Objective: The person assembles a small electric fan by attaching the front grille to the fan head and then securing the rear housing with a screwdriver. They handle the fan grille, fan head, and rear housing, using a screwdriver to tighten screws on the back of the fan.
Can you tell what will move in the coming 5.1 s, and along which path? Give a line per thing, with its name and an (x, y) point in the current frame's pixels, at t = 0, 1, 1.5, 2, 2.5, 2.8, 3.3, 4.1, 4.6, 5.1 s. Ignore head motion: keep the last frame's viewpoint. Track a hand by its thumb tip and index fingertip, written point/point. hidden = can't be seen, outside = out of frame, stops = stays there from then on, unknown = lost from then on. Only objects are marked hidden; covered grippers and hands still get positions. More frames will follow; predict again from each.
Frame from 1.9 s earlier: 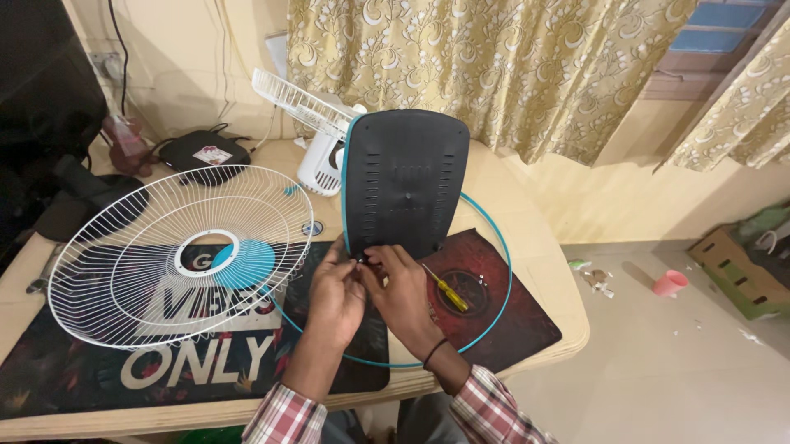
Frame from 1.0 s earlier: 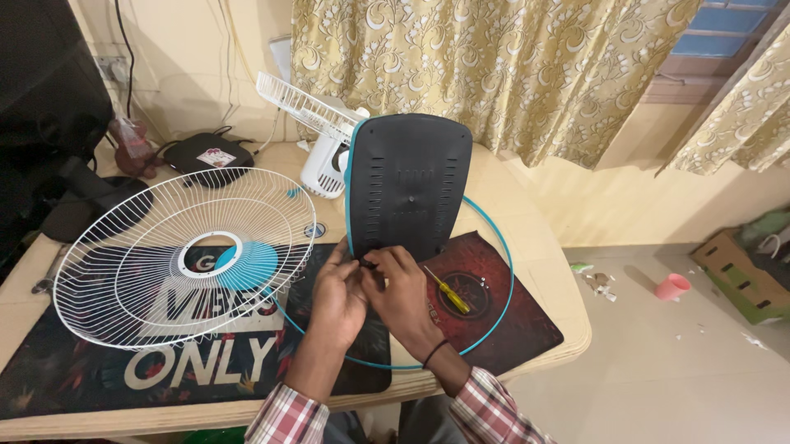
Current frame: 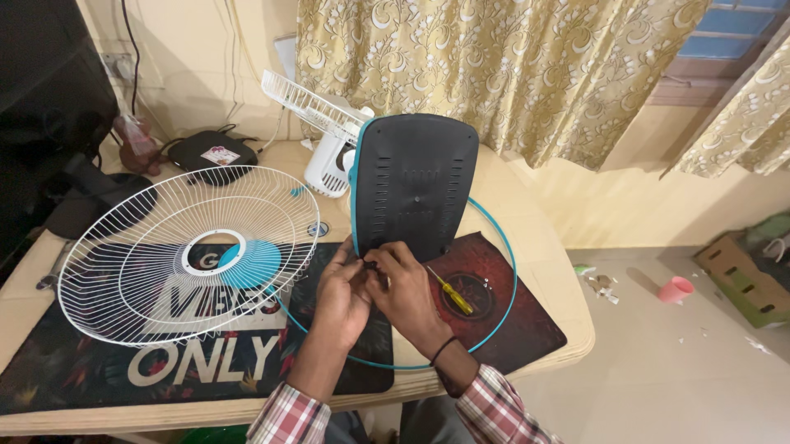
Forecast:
teal and white table fan with black base: (404, 183) (401, 185) (401, 202) (401, 216) (400, 222) stops
small black rubber foot: (369, 264) (385, 264) (413, 276) (415, 289) (416, 288) (422, 287) (419, 286) (397, 285) stops
left hand: (359, 259)/(361, 232) (357, 265)/(356, 234) (370, 287)/(366, 250) (376, 301)/(366, 270) (373, 311)/(361, 278) (359, 318)/(340, 294) (411, 303)/(413, 289) (394, 296)/(396, 284) stops
right hand: (371, 276)/(369, 256) (384, 272)/(389, 261) (411, 280)/(414, 269) (413, 296)/(417, 285) (413, 295)/(416, 286) (422, 295)/(423, 284) (420, 295)/(423, 285) (401, 302)/(405, 287) (404, 298)/(401, 288) (409, 293)/(403, 289)

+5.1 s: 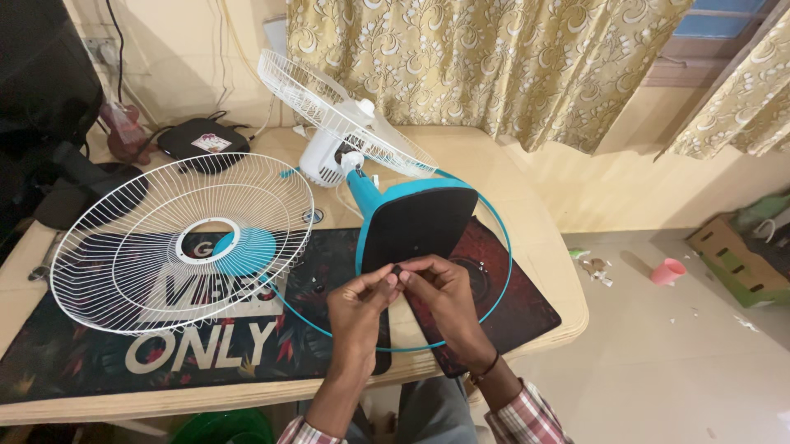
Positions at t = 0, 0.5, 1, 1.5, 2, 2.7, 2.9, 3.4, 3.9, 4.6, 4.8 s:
small black rubber foot: (396, 270) (407, 266) (373, 287) (331, 295) (319, 295) (319, 291) (319, 290) hidden hidden hidden hidden
small silver screw: hidden (394, 279) (334, 289) (304, 304) hidden hidden hidden hidden hidden hidden hidden
left hand: (395, 278)/(393, 267) (391, 286)/(388, 270) (335, 297)/(328, 284) (305, 305)/(298, 291) (310, 303)/(304, 291) (306, 307)/(307, 288) (304, 307)/(306, 284) (321, 289)/(319, 278) (392, 296)/(348, 258) (396, 286)/(362, 262) (397, 286)/(364, 263)
right hand: (405, 275)/(399, 270) (421, 269)/(412, 261) (375, 292)/(383, 287) (333, 302)/(337, 290) (329, 302)/(330, 289) (329, 301)/(327, 284) (330, 302)/(327, 285) (343, 327)/(339, 313) (441, 288)/(440, 284) (450, 287)/(456, 272) (454, 286)/(457, 266)

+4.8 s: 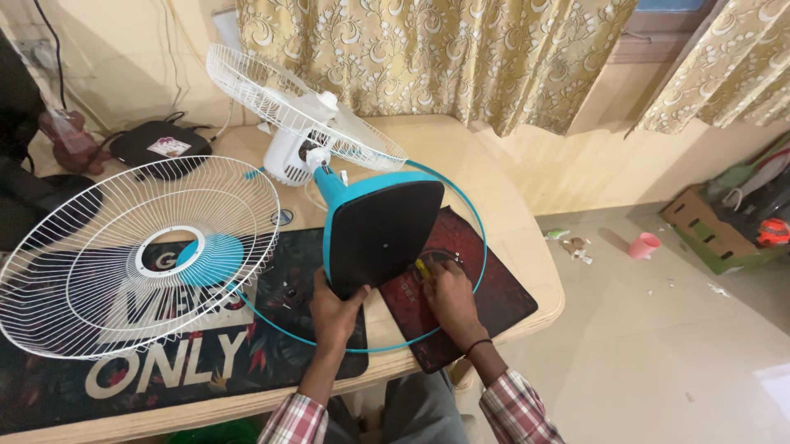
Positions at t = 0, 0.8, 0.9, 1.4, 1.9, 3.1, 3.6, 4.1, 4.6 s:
teal and white table fan with black base: (364, 205) (363, 203) (363, 199) (337, 185) (336, 195) (321, 187) (319, 184) (316, 173) (318, 171)
yellow-handled screwdriver: (422, 268) (440, 248) (442, 245) (405, 235) (401, 247) (415, 271) (406, 280) stops
left hand: (367, 287)/(333, 265) (365, 283)/(340, 269) (362, 280)/(338, 268) (328, 264)/(300, 243) (348, 277)/(313, 254) (359, 264)/(328, 252) (361, 259)/(330, 240) (361, 250)/(332, 234) (362, 248)/(330, 232)
right hand: (427, 282)/(429, 262) (444, 262)/(439, 256) (443, 260)/(438, 252) (405, 256)/(400, 254) (397, 265)/(390, 259) (412, 293)/(405, 282) (421, 301)/(421, 294) (428, 299)/(427, 286) (425, 297)/(427, 283)

